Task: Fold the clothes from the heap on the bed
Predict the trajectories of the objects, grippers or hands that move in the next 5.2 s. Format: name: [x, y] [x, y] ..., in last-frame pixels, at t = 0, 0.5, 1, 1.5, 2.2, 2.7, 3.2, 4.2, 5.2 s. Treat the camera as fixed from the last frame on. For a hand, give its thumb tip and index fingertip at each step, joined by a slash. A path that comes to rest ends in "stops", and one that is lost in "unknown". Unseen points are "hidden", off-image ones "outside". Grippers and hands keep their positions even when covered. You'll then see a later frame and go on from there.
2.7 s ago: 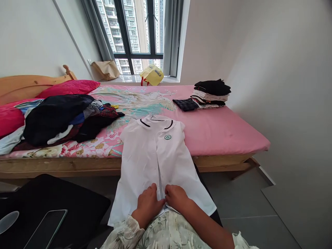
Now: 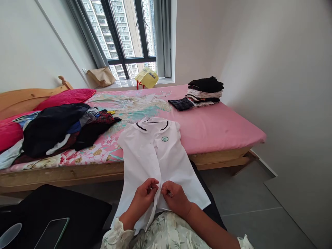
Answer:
left hand: [158, 188]/[158, 184] [158, 191]/[161, 185] [158, 192]/[161, 186] [159, 193]/[159, 192] [156, 185]/[155, 184] [151, 175]/[148, 174] [148, 176]/[146, 173] [148, 179]/[149, 172] [151, 177]/[154, 168]
right hand: [167, 192]/[166, 196] [167, 193]/[166, 196] [163, 191]/[166, 190] [163, 190]/[167, 188] [162, 192]/[161, 193] [162, 194]/[159, 194] [159, 179]/[157, 178] unknown

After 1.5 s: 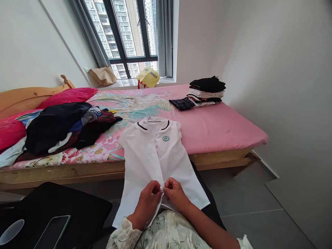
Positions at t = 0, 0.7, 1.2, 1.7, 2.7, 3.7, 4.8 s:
left hand: [159, 192]/[159, 191] [157, 184]/[155, 183] [151, 175]/[148, 173] [148, 175]/[146, 172] [149, 178]/[149, 171] [151, 176]/[155, 167] [154, 179]/[157, 172]
right hand: [163, 189]/[167, 188] [163, 191]/[161, 192] [162, 193]/[159, 193] [159, 178]/[157, 177] unknown

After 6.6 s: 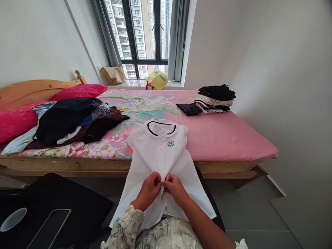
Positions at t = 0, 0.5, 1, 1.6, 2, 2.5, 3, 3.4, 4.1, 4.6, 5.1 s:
white button-up shirt with black collar trim: [161, 167] [161, 167] [160, 167] [159, 159] [157, 154] [159, 161] [156, 165] [157, 165] stops
left hand: [160, 183]/[160, 184] [162, 181]/[157, 181] [146, 156]/[146, 156] [152, 139]/[158, 136] [144, 132]/[142, 126] [161, 158]/[156, 156] [155, 156]/[155, 158] [156, 155]/[157, 155] [156, 154]/[157, 152] stops
right hand: [163, 182]/[168, 182] [163, 182]/[167, 183] [176, 156]/[177, 156] [167, 138]/[164, 135] [166, 131]/[166, 125] [162, 150]/[158, 150] [160, 155]/[158, 156] [160, 155]/[158, 155] [161, 154]/[158, 155] [159, 153]/[161, 155] [160, 153]/[163, 154]

